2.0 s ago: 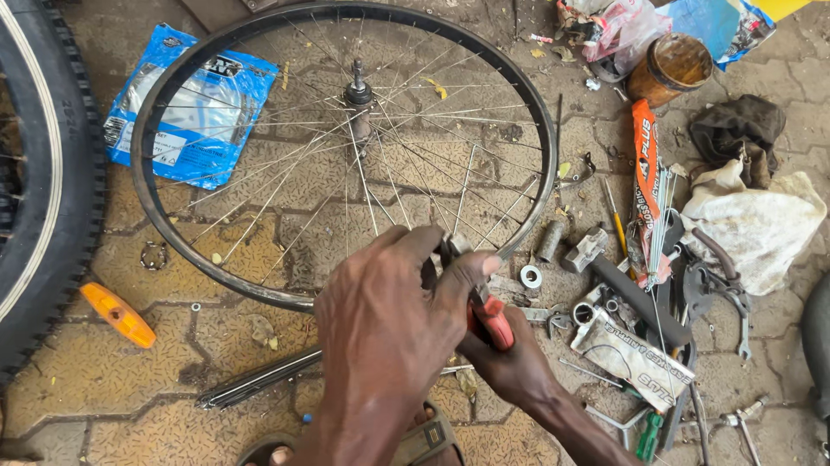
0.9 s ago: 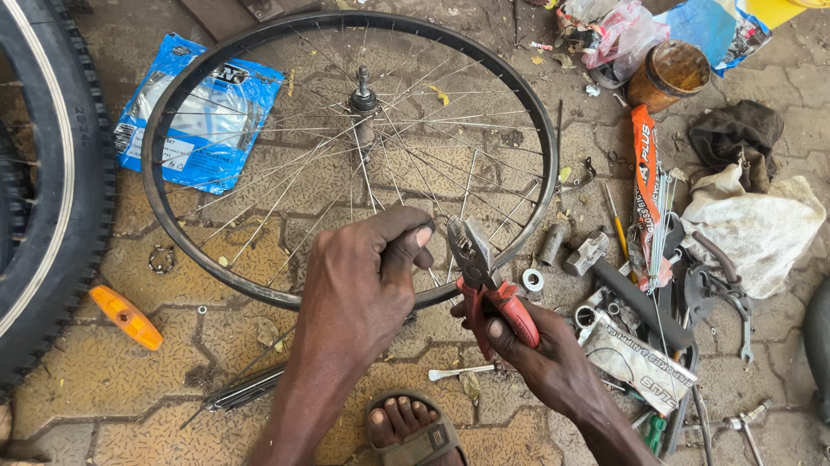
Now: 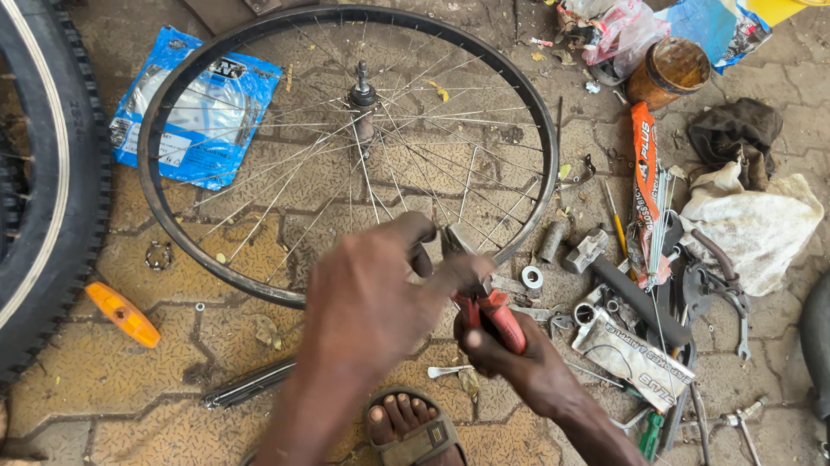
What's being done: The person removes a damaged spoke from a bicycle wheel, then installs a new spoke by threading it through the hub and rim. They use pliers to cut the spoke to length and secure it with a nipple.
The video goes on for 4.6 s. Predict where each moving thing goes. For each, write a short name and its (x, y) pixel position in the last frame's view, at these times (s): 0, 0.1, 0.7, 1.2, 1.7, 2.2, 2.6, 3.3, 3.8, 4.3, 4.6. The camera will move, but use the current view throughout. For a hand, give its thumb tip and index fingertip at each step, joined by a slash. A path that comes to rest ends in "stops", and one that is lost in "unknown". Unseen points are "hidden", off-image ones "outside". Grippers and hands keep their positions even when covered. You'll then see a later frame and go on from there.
black bicycle wheel with spokes: (362, 124) (362, 124) (362, 124) (362, 124) (362, 124) (362, 124) (362, 124) (359, 123) (368, 19) (418, 44) (407, 32)
red-handled pliers: (477, 290) (480, 294) (484, 286) (480, 290) (481, 287) (479, 282) (482, 320) (464, 365) stops
single dark spoke: hidden hidden hidden (276, 383) (277, 385) (279, 387) hidden hidden (733, 228) (663, 90) (628, 92)
left hand: (478, 257)/(430, 241) (495, 253)/(432, 247) (433, 235)/(435, 227) (408, 266)/(437, 251) (420, 284)/(435, 261) (418, 269)/(433, 249) (397, 224)/(418, 225) (492, 259)/(468, 232) (487, 129)/(472, 51) outside outside
right hand: (466, 338)/(462, 334) (453, 341)/(465, 338) (475, 328)/(467, 306) (485, 339)/(471, 315) (477, 337)/(468, 331) (467, 318)/(474, 305) (486, 360)/(480, 329) (552, 260)/(538, 252) (783, 257)/(775, 253) (690, 89)/(704, 95) (611, 76)/(633, 77)

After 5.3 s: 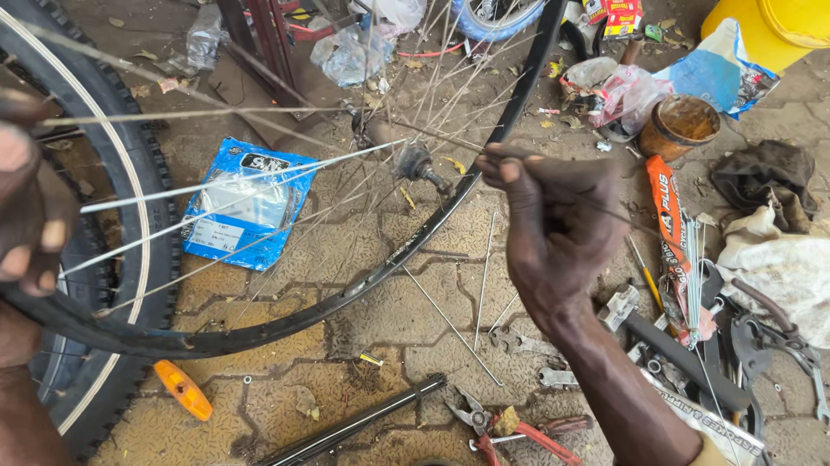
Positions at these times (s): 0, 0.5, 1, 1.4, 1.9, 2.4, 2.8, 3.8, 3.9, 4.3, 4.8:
single dark spoke: (525, 168) (510, 206) (482, 204) (455, 179) (542, 163) (509, 169) (543, 182) (533, 137) (533, 137) (531, 139) (494, 150)
left hand: (23, 153)/(37, 116) (34, 152)/(66, 148) (47, 150)/(76, 135) (64, 144)/(85, 146) (38, 134)/(70, 140) (47, 167)/(71, 187) (54, 161)/(68, 197) (50, 153)/(60, 213) (51, 154)/(58, 214) (49, 142)/(66, 176) (69, 140)/(92, 146)
right hand: (518, 165)/(539, 166) (492, 192)/(513, 203) (475, 201)/(486, 220) (463, 185)/(474, 201) (561, 164)/(584, 164) (490, 157)/(511, 159) (510, 162)/(531, 162) (536, 128)/(551, 129) (537, 126)/(552, 127) (525, 128)/(537, 136) (526, 157)/(584, 122)

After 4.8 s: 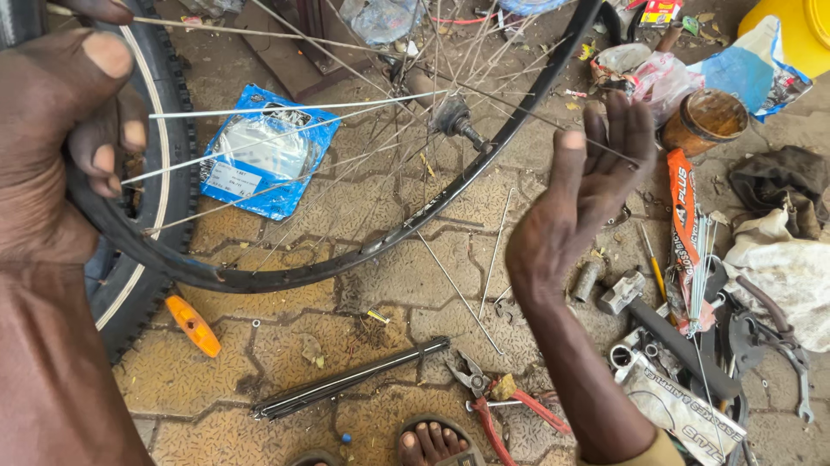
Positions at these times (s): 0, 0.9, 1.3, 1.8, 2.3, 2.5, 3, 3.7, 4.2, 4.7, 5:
black bicycle wheel with spokes: (425, 93) (416, 88) (435, 97) (429, 99) (433, 103) (432, 99) (459, 94) (505, 97) (455, 90) (462, 83) (564, 91)
single dark spoke: (532, 116) (482, 92) (464, 83) (470, 83) (472, 94) hidden hidden hidden hidden hidden hidden
left hand: (112, 51)/(132, 63) (118, 77)/(133, 82) (154, 98)/(169, 108) (153, 112)/(168, 128) (141, 128)/(161, 165) (160, 132)/(165, 144) (145, 153)/(271, 166) (389, 28)/(398, 30) outside outside (565, 42)/(577, 32)
right hand: (564, 125)/(628, 95) (590, 103)/(624, 62) (498, 98)/(492, 70) (511, 98)/(509, 86) (524, 90)/(518, 89) (471, 82)/(473, 78) (490, 89)/(476, 64) (529, 104)/(539, 104) (521, 84)/(506, 73) (565, 73)/(561, 48) (663, 181)/outside

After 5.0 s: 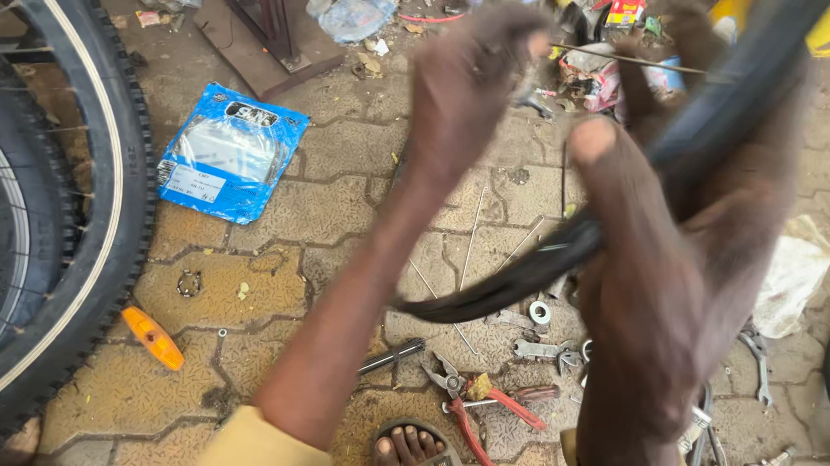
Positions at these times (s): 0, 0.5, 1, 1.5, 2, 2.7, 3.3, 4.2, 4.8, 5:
black bicycle wheel with spokes: (519, 84) (515, 145) (365, 191) (363, 193) (365, 191) (361, 193) stops
single dark spoke: hidden (563, 176) (426, 240) (438, 235) (450, 196) (433, 219) (438, 230) (446, 230) (435, 232) (432, 232)
left hand: (525, 37)/(537, 28) (534, 201)/(558, 197) (457, 273)/(473, 276) (486, 303)/(515, 303) (496, 231)/(515, 203) (465, 218)/(468, 221) (490, 254)/(476, 234) (498, 245)/(451, 229) (505, 284)/(492, 264) (497, 294)/(501, 283)
right hand: (615, 173)/(780, 73) (699, 246)/(756, 176) (545, 223)/(532, 182) (543, 213)/(530, 172) (547, 192)/(532, 172) (548, 177)/(535, 173) (546, 174)/(537, 174) (542, 167)/(538, 166) (542, 166)/(534, 169) (563, 168)/(543, 173)

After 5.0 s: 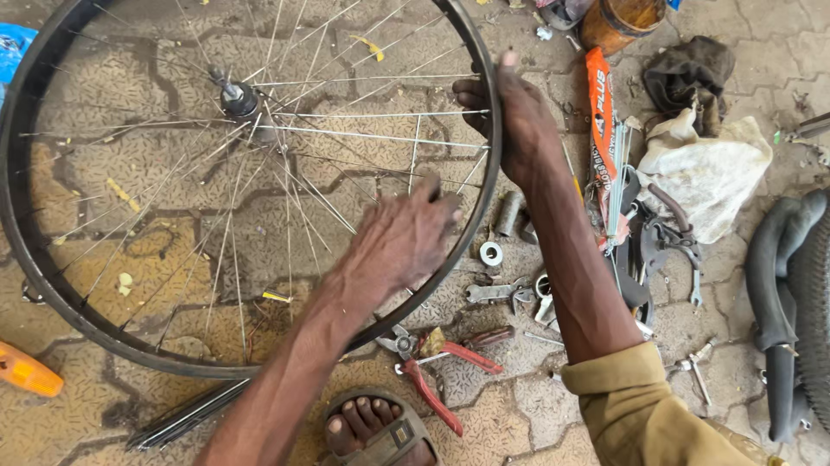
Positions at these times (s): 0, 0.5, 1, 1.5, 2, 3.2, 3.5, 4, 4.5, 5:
black bicycle wheel with spokes: (253, 119) (255, 118) (261, 125) (268, 128) (267, 129) (266, 112) (264, 112) (261, 115) (263, 113) (265, 108)
single dark spoke: (357, 166) (369, 166) (382, 172) (380, 172) (376, 170) (386, 156) (380, 150) stops
left hand: (440, 230)/(443, 217) (444, 226)/(447, 216) (461, 220)/(463, 212) (464, 224)/(472, 212) (468, 226)/(473, 211) (475, 208)/(480, 172) (476, 208)/(482, 171) (464, 206)/(480, 174) (471, 209)/(480, 171) (471, 198)/(482, 162)
right hand: (505, 70)/(483, 79) (485, 167)/(487, 169) (504, 233)/(506, 221) (501, 249)/(515, 238) (492, 243)/(499, 234) (484, 225)/(491, 211) (483, 223)/(489, 210) (483, 224)/(488, 215) (481, 220)/(487, 211) (481, 212)/(487, 208)

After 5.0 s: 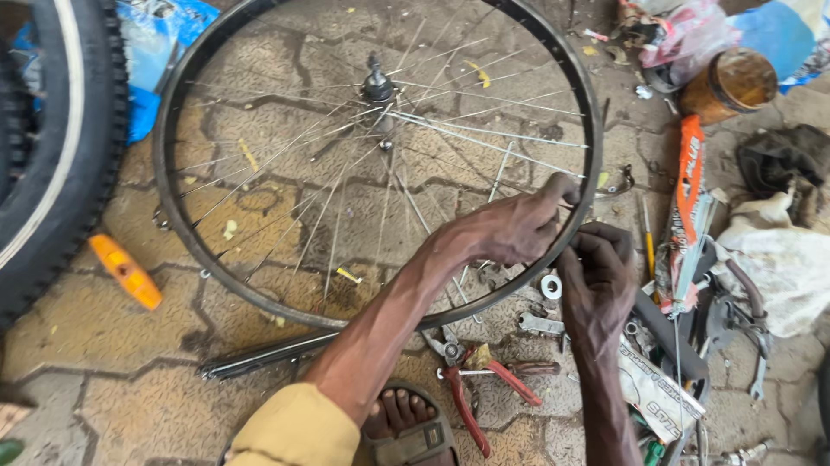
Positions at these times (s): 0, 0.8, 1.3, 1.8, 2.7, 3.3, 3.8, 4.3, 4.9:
bundle of black spokes: (296, 347) (285, 356) (438, 295) (665, 266) (658, 248) stops
orange packet of silver spokes: (686, 211) (686, 211) (686, 211) (686, 211) (686, 211) (686, 211) (686, 211) (694, 217) (703, 234)
left hand: (546, 233)/(564, 202) (543, 239)/(567, 202) (533, 249)/(563, 216) (526, 250)/(549, 225) (518, 254)/(526, 239) (520, 254)/(530, 244) (510, 256)/(530, 239) (516, 253)/(510, 257) (525, 251)/(518, 249)
right hand: (556, 248)/(563, 245) (393, 342)/(384, 336) (476, 326)/(479, 316) (642, 299)/(653, 291) (480, 234)/(483, 228) (464, 263)/(468, 254) (486, 257)/(493, 249) (689, 263)/(696, 279) (722, 279)/(715, 289)

